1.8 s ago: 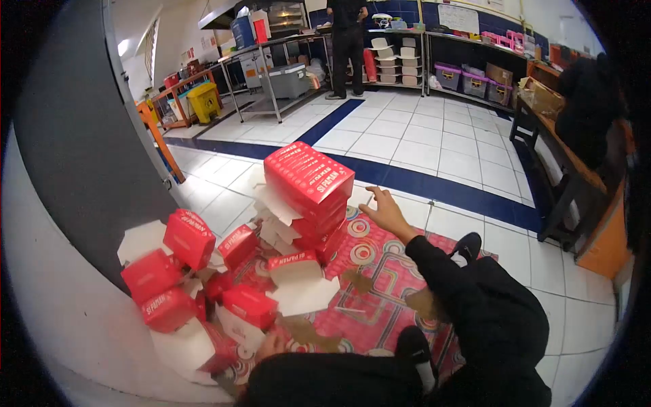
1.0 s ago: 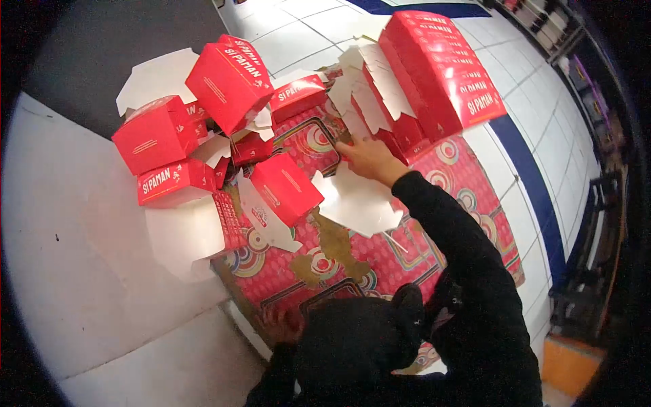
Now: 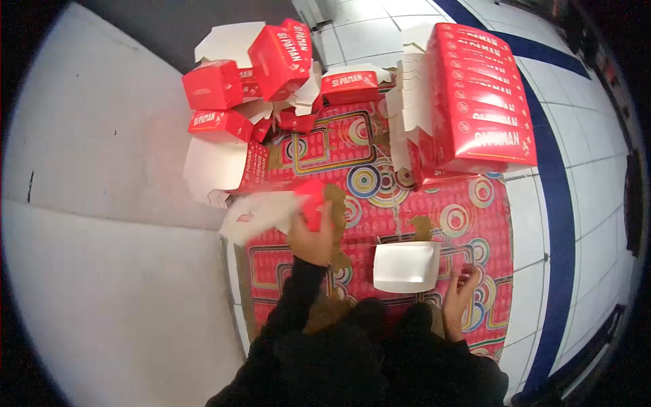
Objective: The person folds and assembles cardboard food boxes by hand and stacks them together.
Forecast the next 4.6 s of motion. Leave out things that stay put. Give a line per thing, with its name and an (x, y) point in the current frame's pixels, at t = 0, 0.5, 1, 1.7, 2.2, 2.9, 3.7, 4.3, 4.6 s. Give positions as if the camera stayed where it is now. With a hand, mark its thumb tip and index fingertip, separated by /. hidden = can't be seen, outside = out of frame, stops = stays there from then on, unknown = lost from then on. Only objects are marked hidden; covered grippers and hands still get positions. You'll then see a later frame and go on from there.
red food box (base of nested stack): (406, 267) (406, 267) hidden hidden (404, 269) (403, 264) (405, 268) (433, 273) (447, 274)
red food box with white lid: (285, 209) (410, 219) (414, 272) (405, 256) (404, 261) (404, 260) (413, 261) (444, 263) (464, 262)
small bunch of nested red food boxes: (226, 168) (226, 168) (226, 168) (226, 168) (226, 168) (226, 168) (260, 266) (242, 289) (232, 259)
left hand: (327, 206)/(309, 196) (436, 278)/(443, 256) (375, 263)/(371, 249) (378, 256)/(372, 242) (375, 258)/(368, 243) (250, 213)/(253, 206) (255, 294)/(262, 296) (225, 311)/(233, 315) (201, 303)/(205, 302)
right hand: (453, 270)/(466, 264) (452, 249)/(442, 241) (450, 258)/(456, 244) (436, 249)/(440, 246) (438, 247)/(441, 235) (427, 259)/(440, 244) (451, 259)/(448, 246) (492, 259)/(477, 252) (516, 259)/(499, 251)

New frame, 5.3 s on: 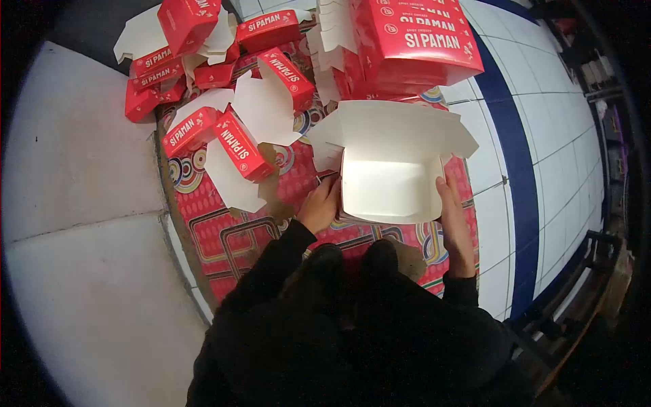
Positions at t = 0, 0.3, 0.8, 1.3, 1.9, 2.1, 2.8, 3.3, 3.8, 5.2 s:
small bunch of nested red food boxes: (392, 178) (375, 182) (377, 192) (380, 201) (382, 198) (382, 196) (382, 194) hidden hidden hidden
red food box with white lid: (240, 153) (240, 153) (240, 153) (240, 153) (240, 153) (240, 153) (198, 156) (420, 203) (410, 204) (384, 185)
left hand: (338, 184)/(336, 177) (327, 188)/(324, 170) (327, 191)/(327, 171) (332, 193)/(334, 176) (344, 197)/(334, 173) (327, 199)/(318, 181) (202, 232)/(205, 219) (359, 238)/(363, 231) (334, 196)/(333, 178) (343, 186)/(336, 163)
right hand: (442, 177)/(437, 168) (424, 175)/(426, 161) (424, 181)/(419, 178) (421, 177)/(420, 171) (423, 180)/(424, 185) (426, 177)/(422, 180) (454, 190)/(443, 203) (477, 185)/(465, 170) (466, 173)/(454, 167) (429, 178)/(427, 167)

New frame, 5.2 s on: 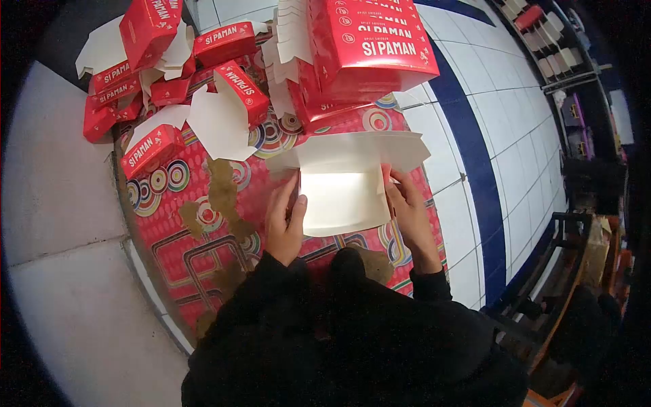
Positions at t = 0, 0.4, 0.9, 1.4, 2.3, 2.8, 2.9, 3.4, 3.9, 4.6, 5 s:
red food box with white lid: (230, 108) (230, 108) (230, 108) (230, 108) (230, 108) (230, 108) (230, 108) (230, 108) (212, 91) (369, 207) (349, 194)
red food box with white lid: (344, 193) (347, 173) (349, 161) (348, 160) (348, 156) (348, 156) (347, 158) (344, 198) (344, 198) hidden hidden
left hand: (303, 198)/(295, 175) (305, 170)/(300, 152) (304, 153)/(300, 140) (303, 153)/(299, 141) (303, 149)/(301, 138) (302, 149)/(299, 138) (302, 150)/(299, 139) (246, 169)/(249, 166) (220, 122)/(220, 115) (327, 236)/(321, 214) (294, 200)/(293, 184)
right hand: (389, 182)/(386, 172) (386, 183)/(389, 162) (381, 202)/(391, 174) (376, 206)/(390, 169) (373, 210)/(396, 160) (369, 214)/(401, 162) (368, 215)/(403, 161) (391, 200)/(395, 188) (408, 199)/(411, 191) (430, 187)/(417, 167) (401, 177)/(398, 165)

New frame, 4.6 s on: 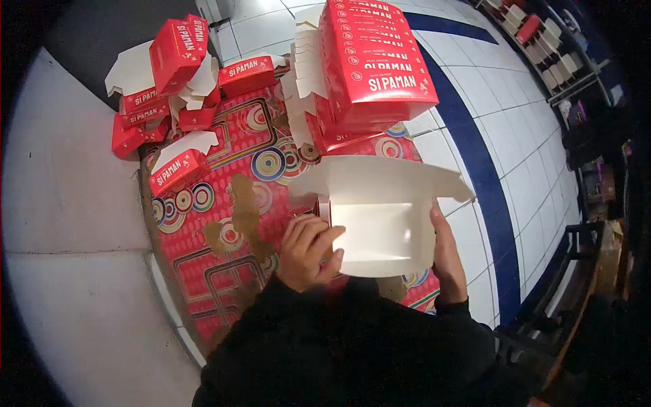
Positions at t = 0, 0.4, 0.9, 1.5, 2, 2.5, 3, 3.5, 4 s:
red food box with white lid: (378, 226) (362, 216) (360, 220) (360, 223) (362, 221) (362, 221) (362, 221) hidden hidden
red food box with white lid: (180, 169) (180, 169) (180, 169) (180, 169) (181, 169) (335, 168) (417, 211) (365, 212) (364, 220)
left hand: (341, 252)/(336, 232) (312, 221)/(311, 207) (313, 224)/(311, 209) (315, 229)/(311, 210) (180, 191)/(164, 168) (337, 253)/(354, 240) (411, 292)/(428, 282) (304, 217)/(309, 206) (315, 223)/(311, 204)
right hand: (433, 206)/(423, 189) (408, 199)/(406, 188) (410, 205)/(402, 195) (400, 205)/(400, 203) (415, 208)/(419, 196) (458, 199)/(423, 162) (477, 201)/(460, 180) (418, 195)/(412, 183) (408, 204)/(405, 191)

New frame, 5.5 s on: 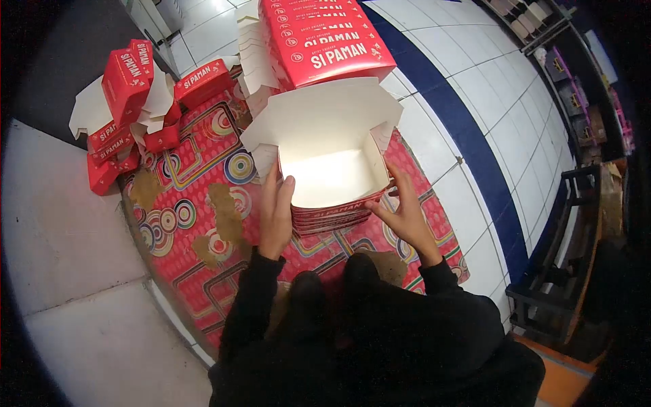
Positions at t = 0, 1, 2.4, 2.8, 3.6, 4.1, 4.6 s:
red food box with white lid: (331, 168) (330, 164) (331, 200) stops
red food box with white lid: (125, 86) (125, 86) (125, 86) (119, 77) (278, 182) (416, 186) (405, 228)
left hand: (288, 179)/(279, 158) (286, 177)/(278, 156) (199, 188)/(194, 183) (138, 102)/(108, 90) (157, 240)/(103, 99) (419, 133)/(376, 47) (276, 231)/(284, 235)
right hand: (368, 206)/(387, 160) (366, 215)/(388, 161) (377, 236)/(377, 201) (379, 229)/(384, 184) (537, 151)/(523, 122) (463, 74)/(418, 65) (459, 167)/(447, 178)

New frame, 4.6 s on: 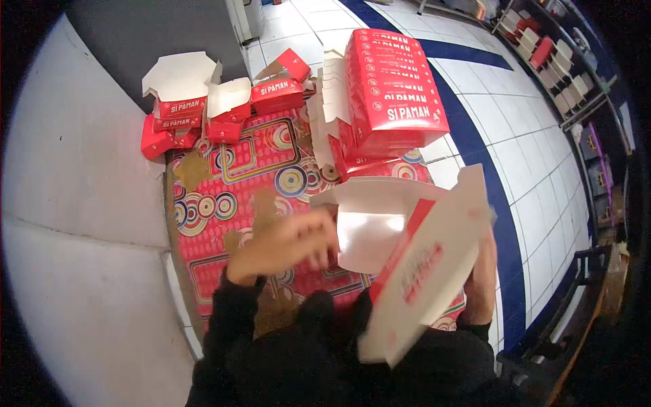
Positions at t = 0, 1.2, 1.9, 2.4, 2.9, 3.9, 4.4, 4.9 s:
red food box (base of nested stack): hidden hidden hidden hidden (391, 248) (419, 59) (423, 74) (399, 53)
red food box with white lid: (427, 265) (379, 225) (382, 235) (378, 235) (445, 193) hidden hidden hidden
partly folded red food box: (287, 67) (287, 67) (287, 67) (287, 67) (287, 67) (287, 67) (288, 67) (267, 69)
left hand: (332, 236)/(336, 242) (341, 233)/(332, 212) (339, 223)/(337, 208) (307, 228)/(313, 220) (355, 277)/(344, 231) (292, 99)/(279, 85) (307, 66)/(291, 76) (279, 73)/(271, 82)
right hand: (481, 221)/(470, 228) (429, 230)/(430, 213) (432, 222)/(431, 224) (428, 240)/(423, 233) (406, 281)/(417, 259) (501, 100)/(477, 96) (505, 107)/(486, 104) (482, 67)/(457, 73)

